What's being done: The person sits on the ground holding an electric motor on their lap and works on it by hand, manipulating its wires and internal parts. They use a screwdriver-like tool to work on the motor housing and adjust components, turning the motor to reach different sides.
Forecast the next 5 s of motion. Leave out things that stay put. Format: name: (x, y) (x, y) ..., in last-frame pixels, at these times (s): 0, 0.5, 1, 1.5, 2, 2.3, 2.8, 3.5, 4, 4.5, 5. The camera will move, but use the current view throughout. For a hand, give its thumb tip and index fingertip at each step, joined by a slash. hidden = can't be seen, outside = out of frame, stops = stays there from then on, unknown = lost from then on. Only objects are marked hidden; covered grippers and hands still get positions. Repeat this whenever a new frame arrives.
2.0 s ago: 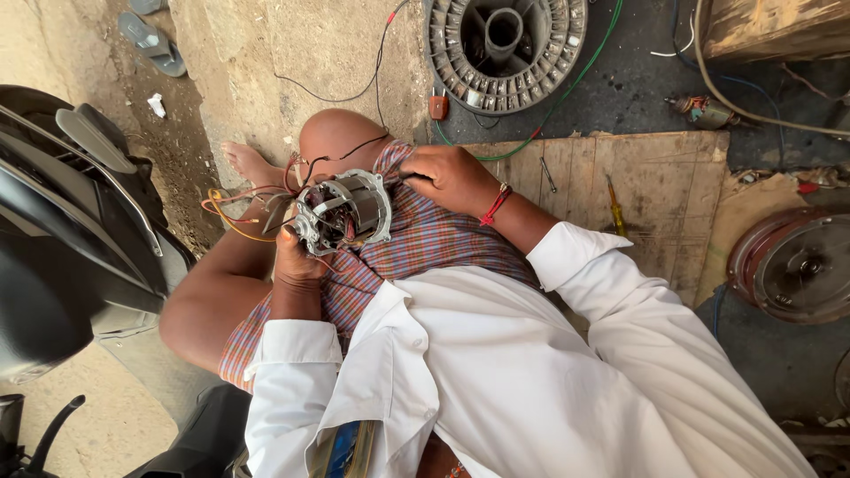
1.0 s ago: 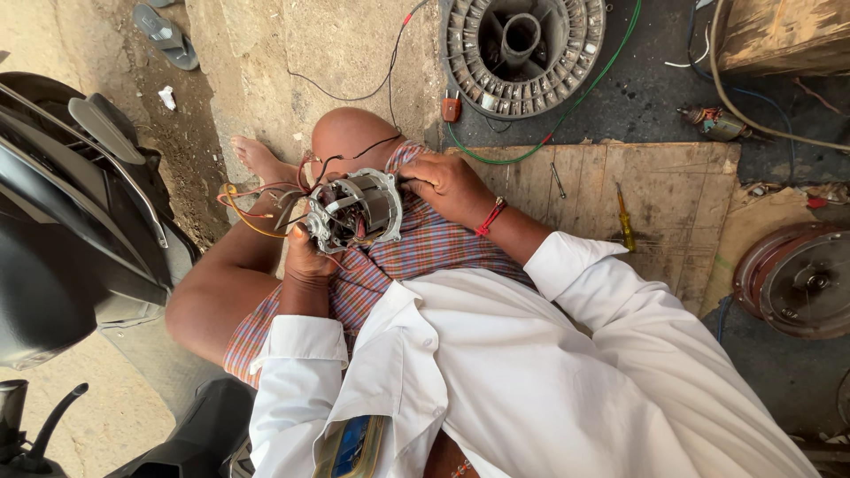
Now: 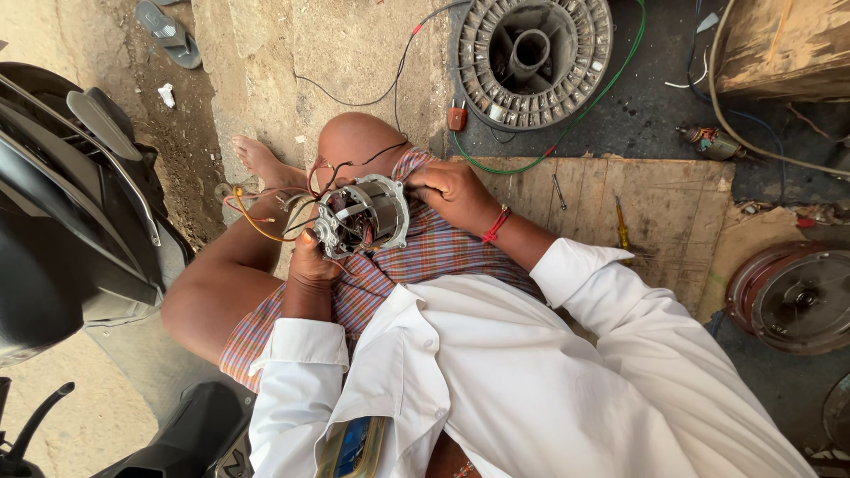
silver electric motor with colored wires: (364, 215) (391, 220) (401, 226) (389, 221) (387, 220) (402, 231) (411, 234) (405, 234) (392, 226) (380, 220) (376, 214)
left hand: (306, 233)/(346, 186) (337, 244)/(373, 191) (352, 252)/(383, 197) (338, 247)/(370, 192) (340, 257)/(367, 192) (367, 279)/(378, 195) (383, 289)/(395, 207) (386, 292)/(398, 210) (356, 278)/(373, 197) (342, 269)/(365, 193) (334, 262)/(360, 186)
right hand: (417, 192)/(413, 186) (443, 195)/(439, 190) (449, 199)/(441, 192) (443, 192)/(427, 187) (435, 190)/(423, 185) (441, 198)/(430, 190) (451, 201)/(443, 198) (443, 203)/(439, 194) (431, 198)/(424, 188) (420, 229)/(409, 194) (406, 235)/(407, 195)

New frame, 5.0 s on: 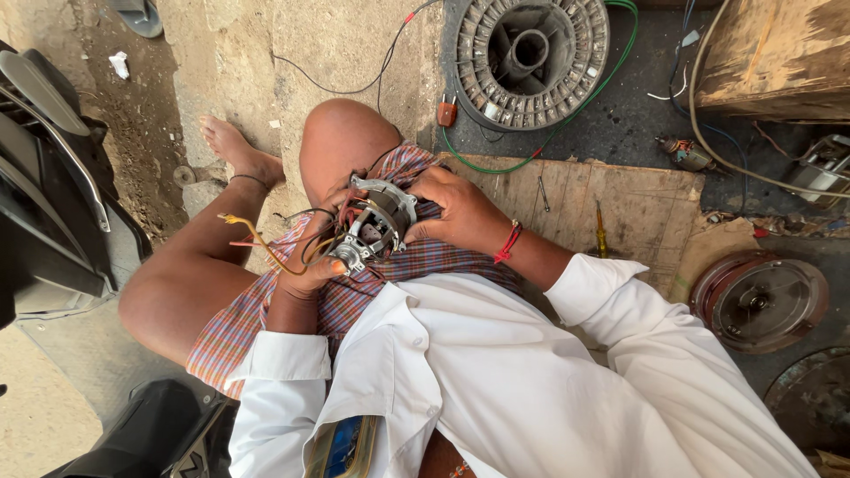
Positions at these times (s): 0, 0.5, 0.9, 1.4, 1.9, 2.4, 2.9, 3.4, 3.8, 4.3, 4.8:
silver electric motor with colored wires: (377, 220) (378, 212) (380, 210) (384, 208) (385, 205) (384, 204) (379, 200) (373, 193) (369, 189) (365, 184) (364, 184)
left hand: (338, 271)/(359, 191) (339, 262)/(359, 182) (350, 264)/(368, 183) (358, 264)/(367, 180) (356, 258)/(370, 179) (354, 261)/(366, 181) (344, 252)/(361, 175) (335, 244)/(349, 163) (330, 240)/(346, 161) (314, 227)/(338, 152) (314, 229)/(338, 154)
right hand: (407, 242)/(408, 202) (425, 216)/(411, 182) (420, 195)/(411, 179) (417, 189)/(408, 184) (424, 182)/(407, 178) (417, 180)/(406, 182) (412, 176)/(401, 176) (413, 160)/(401, 167) (413, 176)/(400, 167) (404, 169)/(394, 157) (406, 167)/(396, 153)

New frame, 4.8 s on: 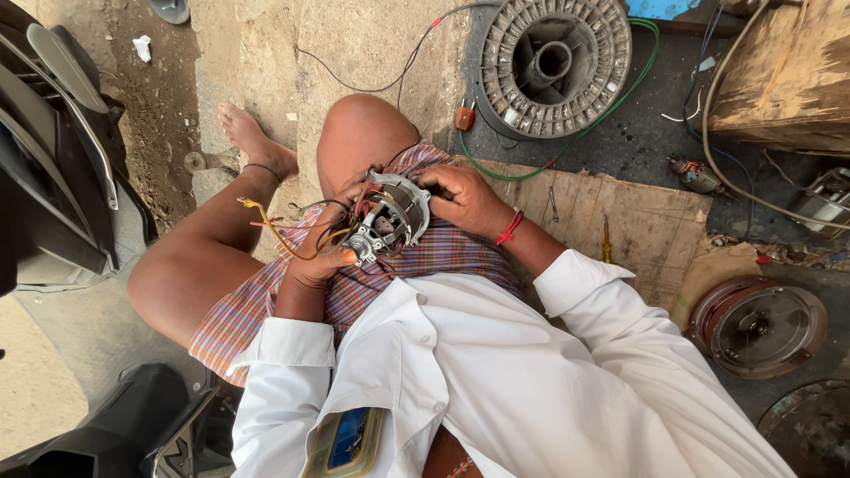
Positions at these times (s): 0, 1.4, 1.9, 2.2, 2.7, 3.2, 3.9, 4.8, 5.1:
silver electric motor with colored wires: (392, 215) (391, 210) (388, 203) (386, 201) (382, 196) (372, 193) stops
left hand: (348, 257)/(371, 185) (348, 254)/(367, 180) (349, 242)/(365, 168) (351, 233)/(340, 172) (350, 225)/(316, 231) (341, 214)/(295, 217) (335, 224)/(324, 203) (343, 229)/(333, 203) (344, 227)/(332, 202)
right hand: (430, 200)/(422, 187) (435, 196)/(419, 181) (419, 190)/(419, 182) (418, 182)/(417, 178) (416, 179)/(416, 175) (410, 179)/(408, 171) (408, 188)/(406, 183) stops

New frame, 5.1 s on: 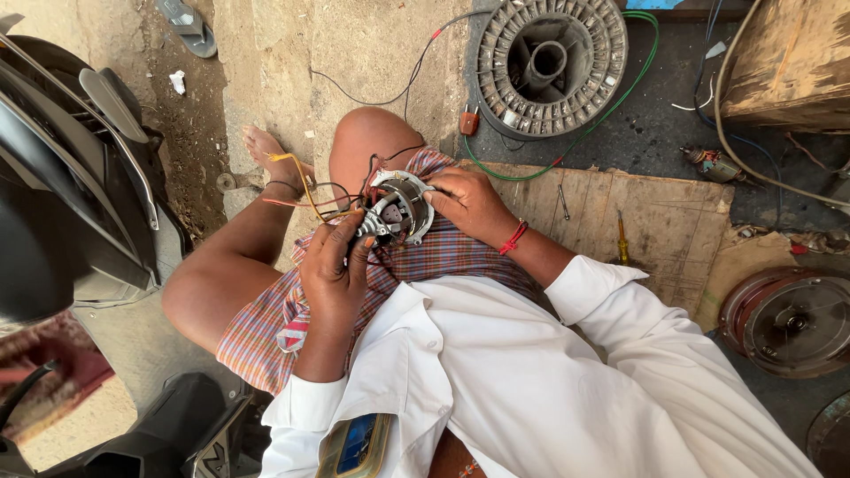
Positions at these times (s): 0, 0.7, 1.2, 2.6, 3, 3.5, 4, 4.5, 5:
left hand: (370, 237)/(358, 213) (383, 221)/(367, 196) (389, 233)/(374, 207) (378, 229)/(364, 209) (369, 231)/(354, 211) stops
right hand: (427, 196)/(427, 192) (435, 185)/(428, 183) (453, 196)/(433, 186) (434, 200)/(423, 189) (429, 200)/(419, 188) (432, 199)/(424, 191) (431, 192)/(424, 186) (429, 191)/(423, 183) (423, 191)/(420, 187)

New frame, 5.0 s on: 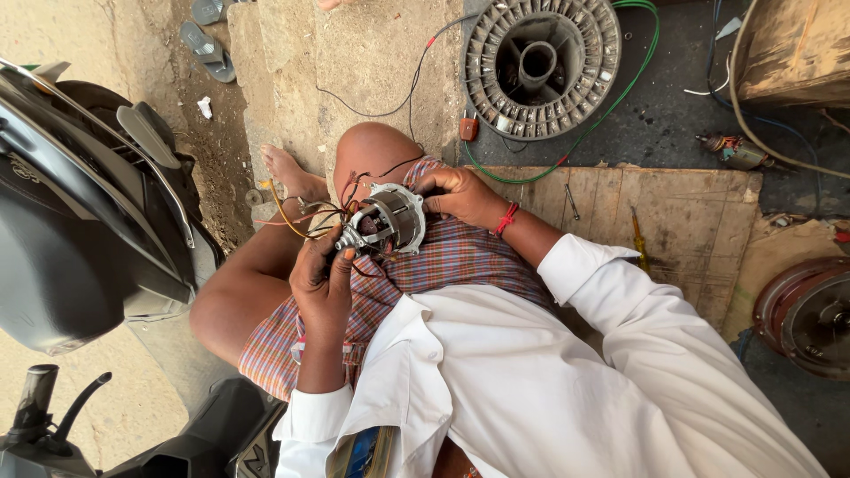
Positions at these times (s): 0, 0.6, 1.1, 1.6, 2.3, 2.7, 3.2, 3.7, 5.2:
silver electric motor with colored wires: (388, 222) (390, 221) (392, 222) (392, 221) (397, 209) (393, 196) (392, 200) (393, 196) (389, 190)
left hand: (354, 248)/(339, 230) (357, 247)/(343, 229) (359, 248)/(344, 230) (356, 246)/(344, 229) (366, 232)/(351, 214) (361, 200)/(348, 179) (353, 203)/(342, 185) (358, 199)/(345, 180) (348, 200)/(336, 180)
right hand: (418, 205)/(414, 200) (423, 204)/(418, 196) (422, 205)/(420, 199) (423, 205)/(420, 198) (431, 193)/(423, 185) (421, 173)/(411, 163) (424, 178)/(413, 170) (422, 172)/(413, 164) (425, 175)/(419, 168)

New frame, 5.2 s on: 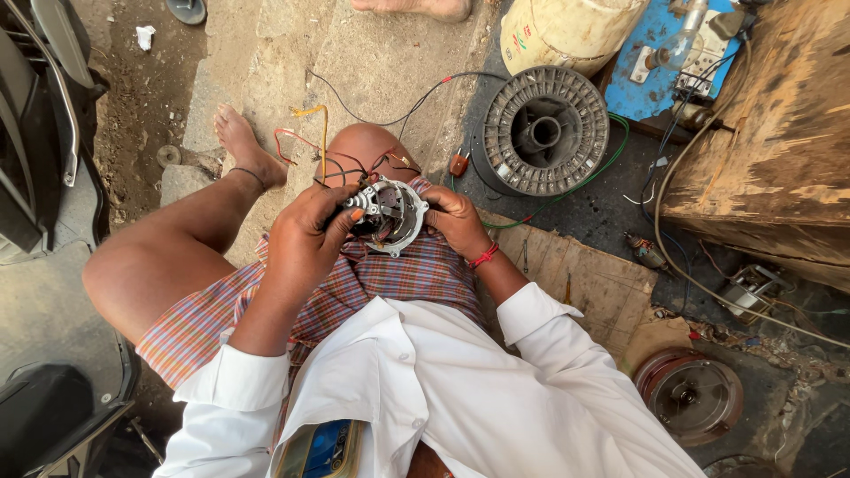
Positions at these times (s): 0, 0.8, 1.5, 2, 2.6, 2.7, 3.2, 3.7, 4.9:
silver electric motor with colored wires: (388, 215) (383, 213) (385, 204) (385, 200) (382, 207) (377, 203) (367, 193) (354, 208) (350, 204)
left hand: (359, 214)/(352, 192) (345, 204)/(343, 181) (356, 191)/(345, 163) (387, 224)/(350, 160) (394, 247)/(339, 173) (386, 238)/(331, 171) (370, 213)/(309, 160) (335, 207)/(316, 180) (341, 198)/(308, 168)
right hand: (415, 210)/(411, 202) (422, 212)/(413, 199) (405, 248)/(409, 193) (403, 235)/(411, 190) (403, 237)/(407, 205) (401, 234)/(407, 205) (396, 220)/(408, 181) (370, 239)/(384, 197) (390, 206)/(388, 192)

